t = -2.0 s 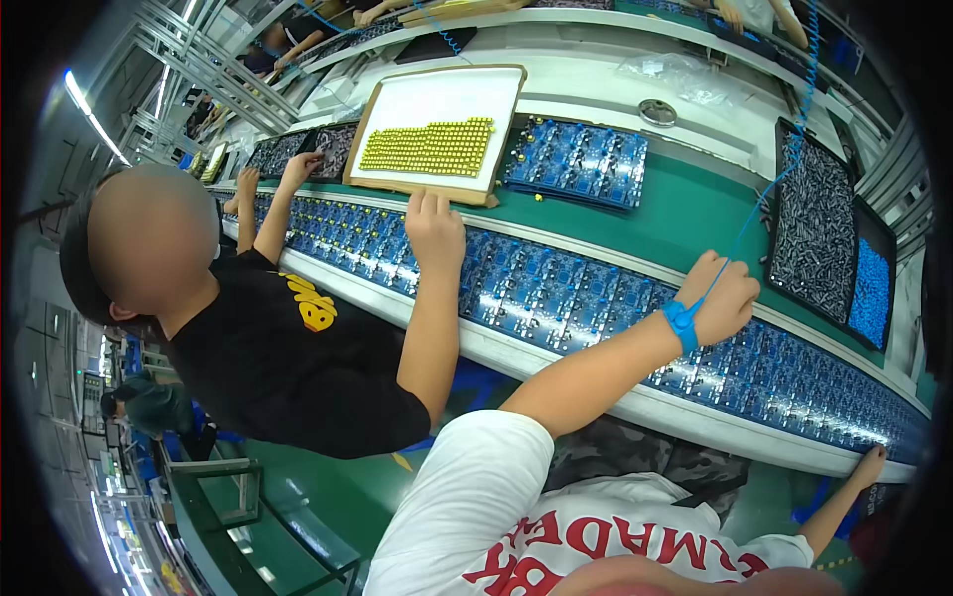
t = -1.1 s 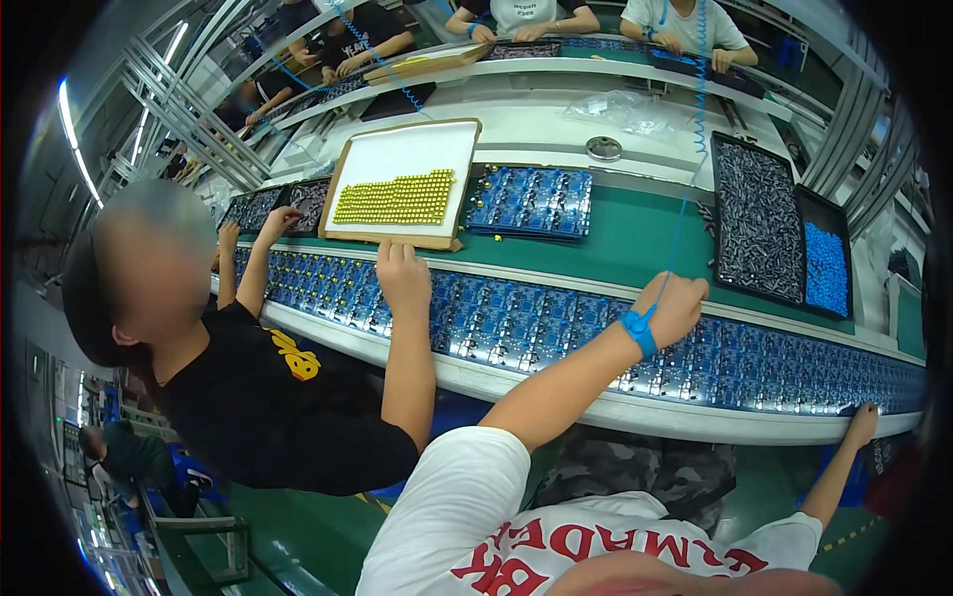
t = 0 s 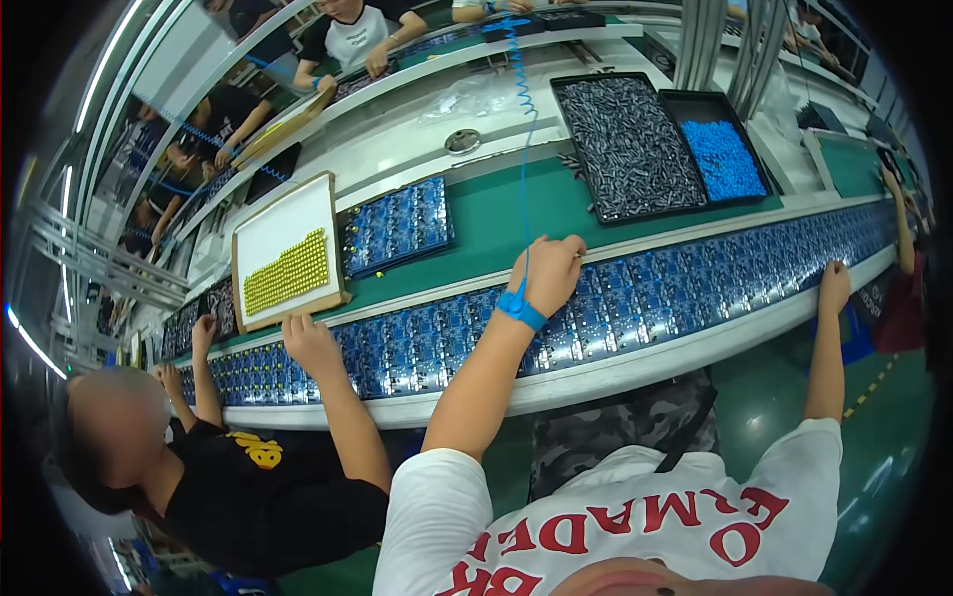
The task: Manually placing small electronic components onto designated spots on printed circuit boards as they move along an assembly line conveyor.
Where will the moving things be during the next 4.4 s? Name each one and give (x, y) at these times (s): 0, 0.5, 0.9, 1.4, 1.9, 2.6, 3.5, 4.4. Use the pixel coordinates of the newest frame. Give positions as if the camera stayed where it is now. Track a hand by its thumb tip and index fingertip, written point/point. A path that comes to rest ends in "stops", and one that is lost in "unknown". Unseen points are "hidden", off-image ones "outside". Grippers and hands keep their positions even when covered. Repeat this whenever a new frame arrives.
left hand: (574, 258)/(578, 253) (569, 263)/(573, 258) (574, 263)/(577, 257) (579, 258)/(582, 255) (578, 261)/(584, 255) (580, 279)/(584, 275) stops
right hand: (830, 260)/(831, 263) (827, 262)/(827, 263) (829, 265)/(828, 266) (838, 263)/(840, 265) (838, 263)/(838, 263) (671, 248)/(669, 241) (666, 252)/(666, 250) (665, 252)/(666, 249)

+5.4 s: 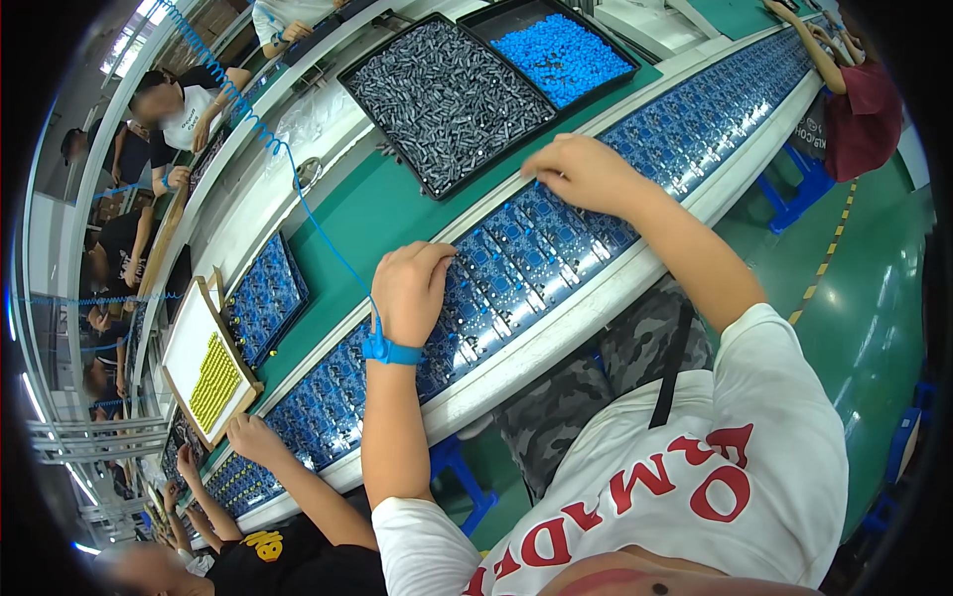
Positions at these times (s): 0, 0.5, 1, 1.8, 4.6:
right hand: (546, 179)/(536, 179) (567, 164)/(554, 167) (570, 174)/(565, 167) (559, 170)/(557, 163) (562, 179)/(555, 174)

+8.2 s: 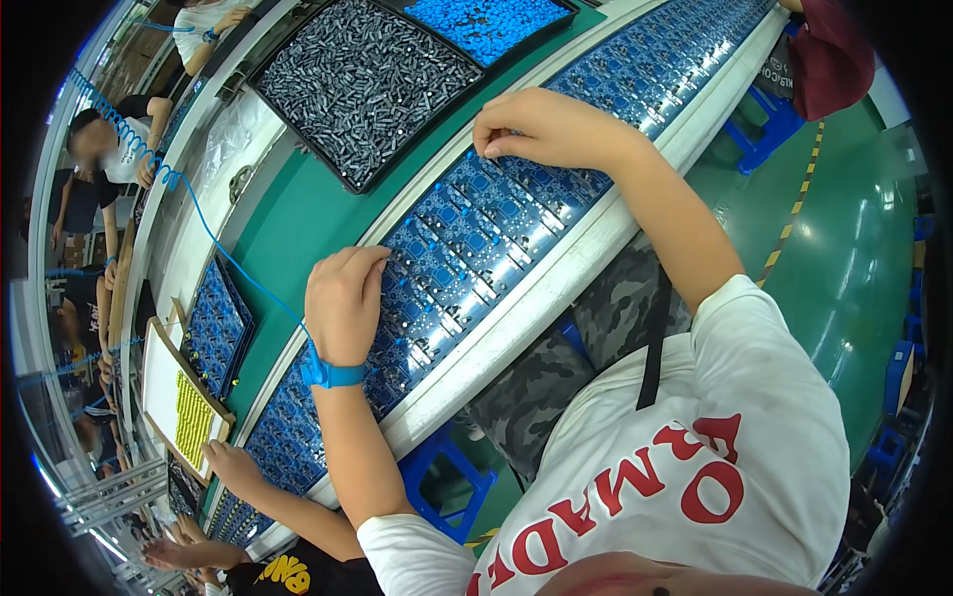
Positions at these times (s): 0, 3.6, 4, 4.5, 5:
small black cylindrical capacitor: (390, 256) hidden (379, 241) (366, 227) (464, 206)
right hand: (490, 153)/(489, 147) (497, 201)/(494, 195) (470, 153)/(470, 145) (486, 38)/(491, 30) (473, 43)/(478, 40)

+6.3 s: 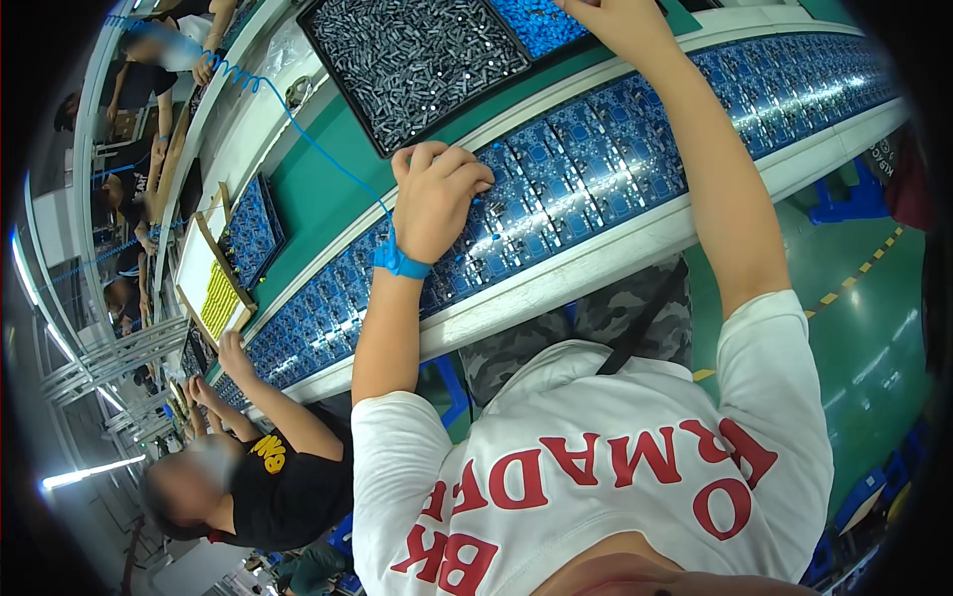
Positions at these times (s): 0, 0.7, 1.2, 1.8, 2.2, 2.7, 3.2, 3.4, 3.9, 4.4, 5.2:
small black cylindrical capacitor: hidden hidden hidden (422, 93) (439, 161) (460, 187) (468, 183) (467, 183) (497, 217) hidden hidden
small blue component: hidden (565, 3) (534, 8) (523, 167) (524, 170) hidden hidden hidden hidden hidden hidden
left hand: (476, 183)/(486, 178) (486, 184)/(495, 182) (451, 149)/(453, 137) (416, 93)/(410, 91) (428, 165)/(424, 154) (447, 193)/(448, 179) (462, 195)/(463, 178) (457, 201)/(456, 176) (485, 222)/(490, 208) (497, 223)/(504, 217) (405, 97)/(404, 85)
right hand: (561, 2)/outside (570, 11)/(573, 4) (542, 19)/(543, 16) (533, 166)/(529, 162) (532, 169)/(530, 164) (540, 179)/(523, 161) (569, 13)/outside (566, 20)/(564, 10) (566, 7)/(568, 5) unknown

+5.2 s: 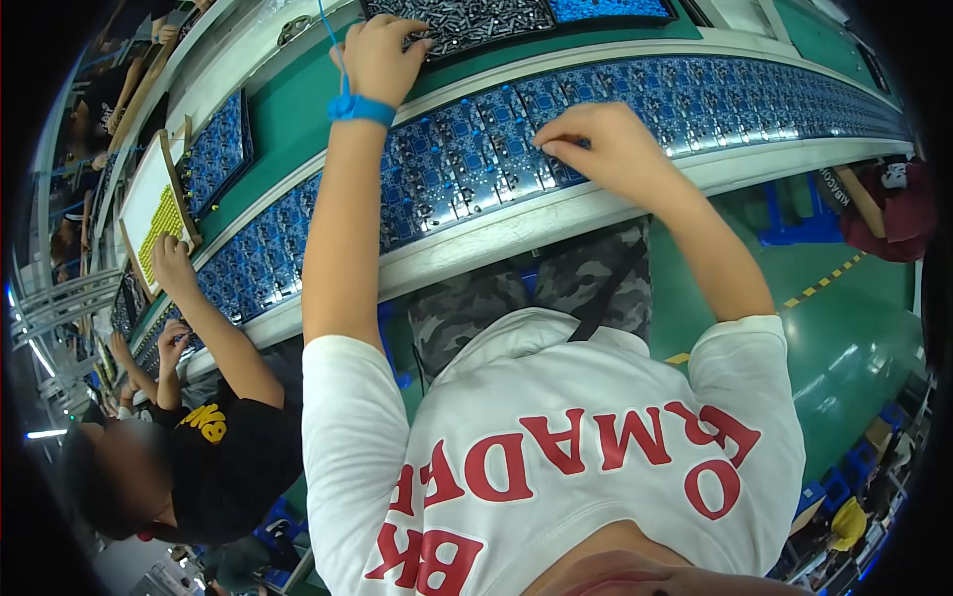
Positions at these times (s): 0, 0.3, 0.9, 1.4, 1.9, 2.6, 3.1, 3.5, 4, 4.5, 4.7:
small black cylindrical capacitor: hidden hidden (483, 104) (457, 159) (508, 202) hidden hidden hidden hidden hidden hidden
small blue component: hidden hidden hidden hidden hidden hidden hidden outside outside (542, 74) (537, 74)
left hand: (421, 33)/(423, 23) (437, 27)/(433, 24) (474, 108)/(482, 99) (447, 159)/(456, 147) (496, 204)/(510, 191) (487, 196)/(510, 188) (586, 278)/(625, 269) (754, 490)/(787, 460) (405, 14)/(409, 2) (440, 14)/(435, 14) (435, 11)/(432, 12)
right hand: (550, 139)/(539, 127) (544, 148)/(537, 142) (541, 149)/(537, 145) (542, 159)/(536, 155) (572, 2)/outside outside (584, 1)/outside outside outside (550, 73)/(548, 70) (548, 73)/(545, 72)

